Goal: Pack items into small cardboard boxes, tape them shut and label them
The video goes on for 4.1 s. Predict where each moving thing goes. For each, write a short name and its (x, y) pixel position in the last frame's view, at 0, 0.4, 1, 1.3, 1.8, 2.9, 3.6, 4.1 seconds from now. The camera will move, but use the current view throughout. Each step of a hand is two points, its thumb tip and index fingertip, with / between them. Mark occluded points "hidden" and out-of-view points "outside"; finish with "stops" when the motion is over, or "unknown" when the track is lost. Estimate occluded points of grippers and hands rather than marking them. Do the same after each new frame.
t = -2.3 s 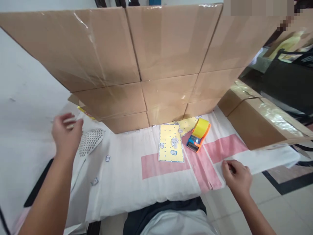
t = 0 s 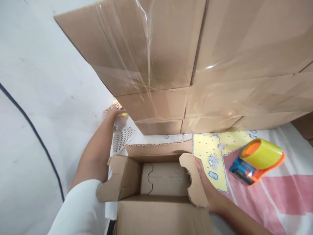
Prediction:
small cardboard box (first): (157, 189) (158, 190) (158, 215) outside outside (166, 217) (164, 201) (163, 189)
yellow snack box: hidden (103, 102) (139, 203) (157, 196) (155, 190) (165, 191) (164, 194) hidden
right hand: (186, 203)/(189, 156) (185, 201)/(190, 157) (180, 208)/(192, 166) (201, 223)/(199, 213) (205, 224)/(214, 214) (202, 210)/(196, 200) (201, 194)/(187, 183) (297, 175)/(310, 171)

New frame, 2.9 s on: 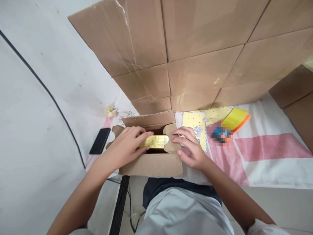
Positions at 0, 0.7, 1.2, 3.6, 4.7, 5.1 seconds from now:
small cardboard box (first): (149, 149) (149, 142) (150, 140) (150, 132) (153, 133) (155, 133)
strip of clear tape (first): hidden hidden hidden (195, 154) (150, 130) (146, 124)
left hand: (144, 144)/(147, 134) (131, 153)/(117, 138) (152, 156)/(149, 146) (191, 152)/(192, 151) (153, 141)/(144, 124) (152, 141)/(140, 124)
right hand: (177, 151)/(171, 143) (177, 142)/(167, 135) (249, 126)/(257, 121) (248, 115)/(232, 121) (165, 131)/(173, 136) (155, 123)/(157, 123)

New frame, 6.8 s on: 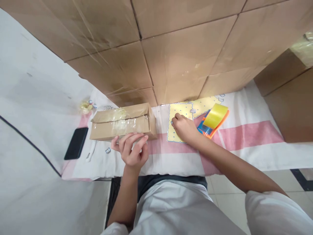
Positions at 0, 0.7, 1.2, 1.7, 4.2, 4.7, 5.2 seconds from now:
small cardboard box (first): (123, 123) (123, 123) (123, 123) (127, 122) outside outside outside
small label sticker: (173, 121) (161, 140) (157, 126) (151, 121) hidden hidden hidden
left hand: (141, 142)/(148, 139) (161, 146)/(163, 145) (120, 136)/(119, 134) (111, 126)/(109, 120) (133, 136)/(129, 125) (136, 132)/(134, 126) (92, 108)/(93, 110)
right hand: (174, 123)/(175, 125) (166, 141)/(161, 141) (162, 124)/(162, 127) (157, 121)/(156, 119) unknown

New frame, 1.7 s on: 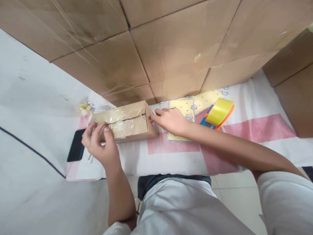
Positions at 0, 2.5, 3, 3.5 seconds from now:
small cardboard box (first): (124, 123) outside outside outside
left hand: (108, 128)/(105, 122) (131, 137)/(126, 127) (134, 133)/(132, 126) (87, 110)/(88, 112)

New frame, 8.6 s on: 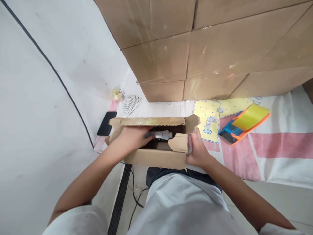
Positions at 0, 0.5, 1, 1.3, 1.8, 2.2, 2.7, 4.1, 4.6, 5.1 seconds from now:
orange and blue tape dispenser with yellow tape: (244, 124) (244, 124) (244, 124) (244, 124) (244, 124) (244, 124) (244, 124) hidden (230, 118) (234, 116)
small cardboard box (second): (154, 142) (153, 138) (153, 137) (155, 133) (155, 138) (156, 131) (155, 129) (153, 118) stops
strip of clear tape (second): hidden hidden hidden hidden hidden hidden hidden hidden (220, 142) (217, 153)
left hand: (150, 137)/(153, 126) (128, 164)/(119, 128) (134, 128)/(132, 117) (137, 133)/(125, 111) (141, 162)/(130, 130) (130, 134)/(122, 126) (159, 140)/(147, 130) (214, 134)/(212, 136) (226, 135)/(220, 141) (223, 149)/(214, 155)
right hand: (175, 153)/(186, 126) (177, 153)/(187, 125) (178, 146)/(180, 121) (179, 146)/(175, 122) (178, 131)/(172, 116) (185, 127)/(172, 117) (230, 132)/(236, 113) unknown

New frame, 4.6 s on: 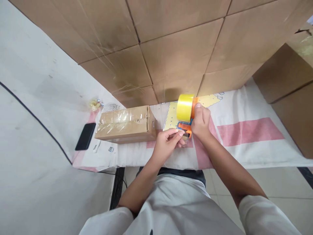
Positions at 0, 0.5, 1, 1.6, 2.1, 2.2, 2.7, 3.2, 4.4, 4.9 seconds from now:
orange and blue tape dispenser with yellow tape: (186, 116) (191, 113) (188, 119) (184, 124) (192, 132) (191, 128) (178, 140) (217, 122) (213, 119) (213, 119)
strip of clear tape (second): (183, 138) (184, 149) (183, 150) (180, 152) (176, 153) (175, 154) (173, 145) (169, 134) hidden (114, 95)
left hand: (185, 132)/(185, 137) (187, 145)/(184, 151) (185, 144)/(184, 149) (187, 146)/(187, 152) (172, 148)/(178, 150) (167, 150)/(173, 151) (175, 138)/(173, 105) (166, 132)/(166, 125) (103, 149)/(105, 149) (117, 127)/(122, 118)
right hand: (201, 102)/(198, 118) (210, 92)/(203, 109) unknown

